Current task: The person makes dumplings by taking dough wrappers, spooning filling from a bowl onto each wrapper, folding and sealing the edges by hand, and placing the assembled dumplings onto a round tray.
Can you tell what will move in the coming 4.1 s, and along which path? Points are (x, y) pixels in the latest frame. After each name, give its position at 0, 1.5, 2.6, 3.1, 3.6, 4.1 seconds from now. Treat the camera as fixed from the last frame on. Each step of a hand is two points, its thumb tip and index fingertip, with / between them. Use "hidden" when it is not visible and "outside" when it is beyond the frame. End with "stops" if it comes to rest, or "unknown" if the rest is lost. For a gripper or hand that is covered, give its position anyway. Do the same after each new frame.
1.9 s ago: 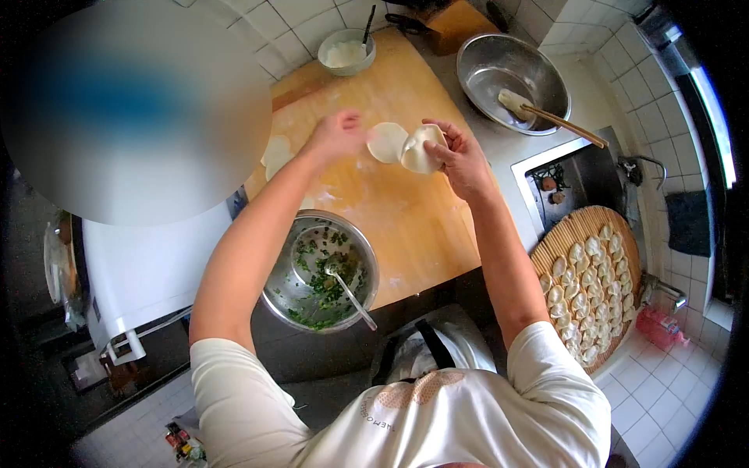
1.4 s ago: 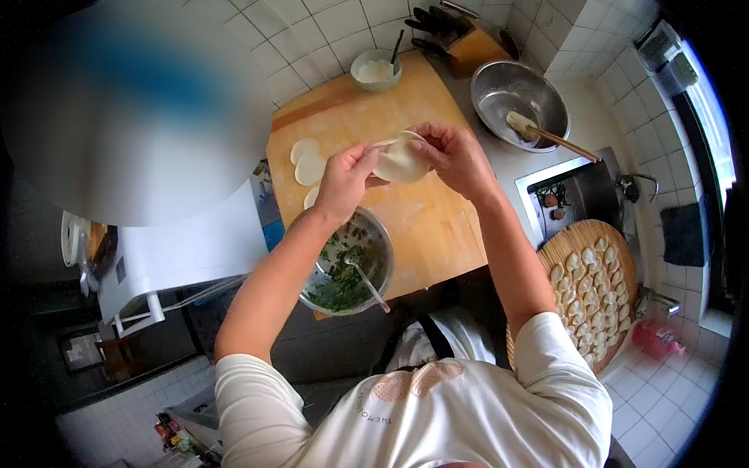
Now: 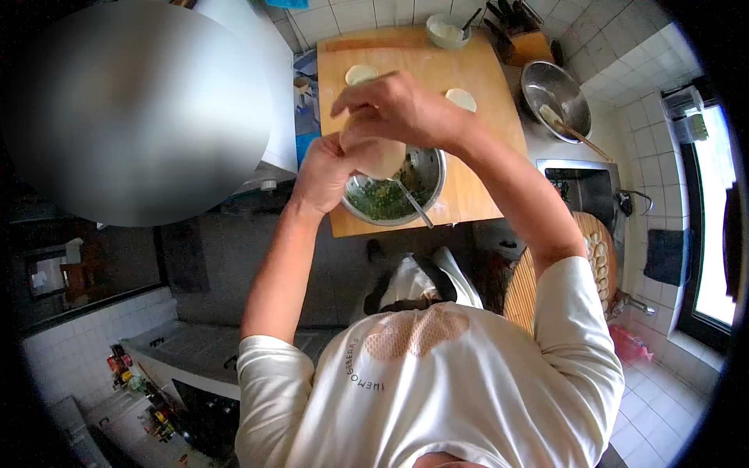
round dough wrapper (dumpling): (377, 152) (330, 204) (333, 206) (333, 206) (333, 206) (335, 197)
metal spoon: (410, 199) (383, 176) (408, 183) (416, 189) (394, 194) (403, 171)
left hand: (372, 151)/(374, 132) (320, 200)/(328, 186) (313, 201)/(333, 186) (314, 201)/(326, 183) (312, 203)/(327, 184) (305, 189)/(328, 175)
right hand: (358, 128)/(344, 112) (406, 177)/(389, 174) (417, 187)/(409, 180) (425, 189)/(421, 187) (416, 186)/(407, 189) (437, 174)/(422, 173)

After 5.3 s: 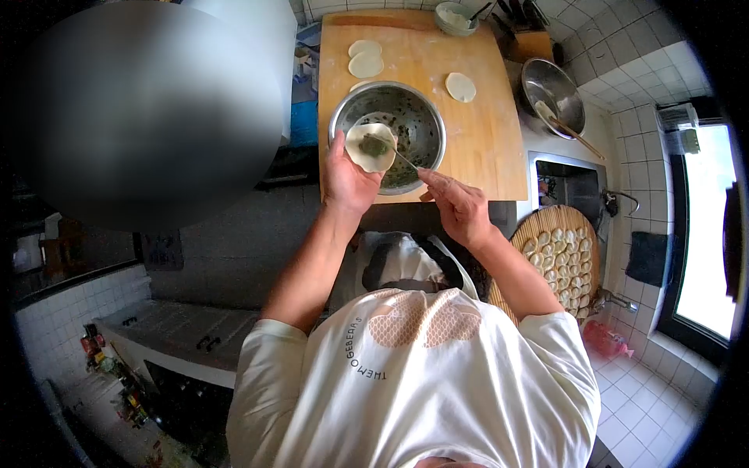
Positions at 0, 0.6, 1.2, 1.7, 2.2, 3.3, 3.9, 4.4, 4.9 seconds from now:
metal spoon: (401, 157) (409, 159) (397, 151) (430, 154) (410, 167) (419, 176) hidden hidden hidden
left hand: (337, 132)/(370, 124) (341, 131)/(371, 125) (338, 129)/(366, 123) (330, 132)/(358, 124) (324, 139)/(356, 130) (389, 166)/(392, 144) (382, 156)/(387, 138) (389, 155)/(394, 141) (395, 155)/(399, 144)
right hand: (439, 193)/(424, 174) (436, 181)/(425, 169) (433, 186)/(423, 169) (446, 177)/(438, 160) (418, 188)/(411, 166) (385, 154)/(384, 133) (401, 161)/(401, 142) (402, 154)/(402, 141) (400, 155)/(394, 135)

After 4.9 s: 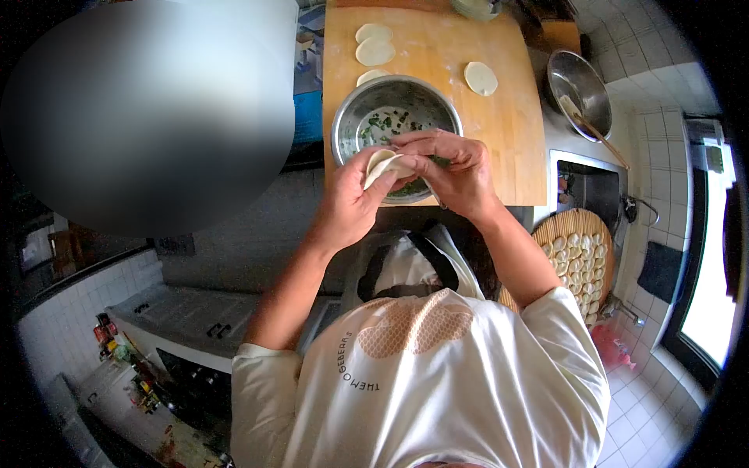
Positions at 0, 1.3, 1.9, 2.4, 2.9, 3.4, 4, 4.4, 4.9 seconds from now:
round dough wrapper (dumpling): (384, 166) (397, 167) (399, 173) (413, 208) (423, 228) (411, 155) (406, 175) (449, 185) (490, 196)
left hand: (397, 172)/(403, 158) (381, 155)/(402, 151) (384, 131)/(414, 150) (404, 166)/(412, 188) (414, 182)/(427, 204) (377, 137)/(424, 121) (362, 121)/(417, 129) (384, 127)/(441, 150) (487, 147)/(511, 186)
right hand: (402, 173)/(396, 147) (397, 153)/(372, 137) (393, 141)/(359, 121) (414, 177)/(366, 163) (429, 197)/(383, 173) (398, 180)/(415, 117) (414, 186)/(409, 176) (424, 192)/(419, 175) (486, 219)/(484, 210)

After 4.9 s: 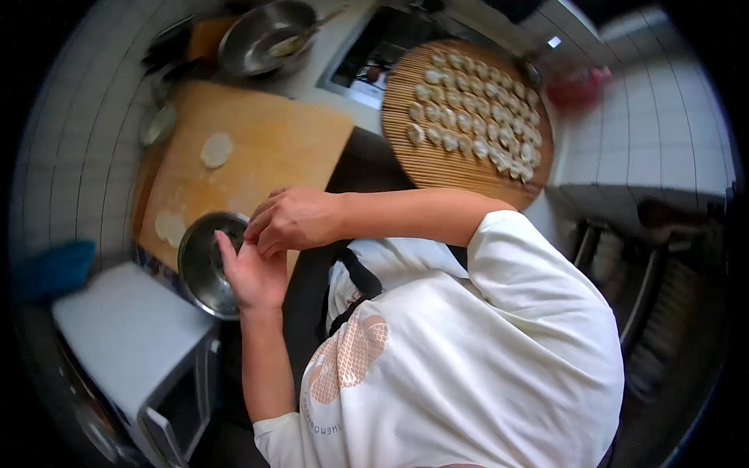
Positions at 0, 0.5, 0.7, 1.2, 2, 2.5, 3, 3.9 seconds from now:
round dough wrapper (dumpling): (262, 238) (407, 160) (444, 163) (440, 156) (427, 164) (417, 169) stops
round dough wrapper: (217, 150) (217, 150) (217, 150) (217, 150) (223, 151) (189, 217) (211, 332) (230, 315)
metal spoon: hidden hidden hidden hidden (252, 262) (252, 262) (234, 258) (243, 249)
left hand: (215, 234)/(264, 208) (361, 130)/(405, 144) (408, 134)/(428, 151) (345, 177)/(361, 171) (246, 284)/(256, 266) (187, 315)/(178, 293) (194, 350)/(188, 335) (217, 329)/(211, 319)
right hand: (275, 255)/(270, 250) (413, 170)/(410, 149) (451, 165)/(444, 160) (441, 152)/(441, 153) (206, 151)/(198, 146) (163, 223)/(166, 221) (260, 270)/(255, 256) (236, 229)/(236, 233)

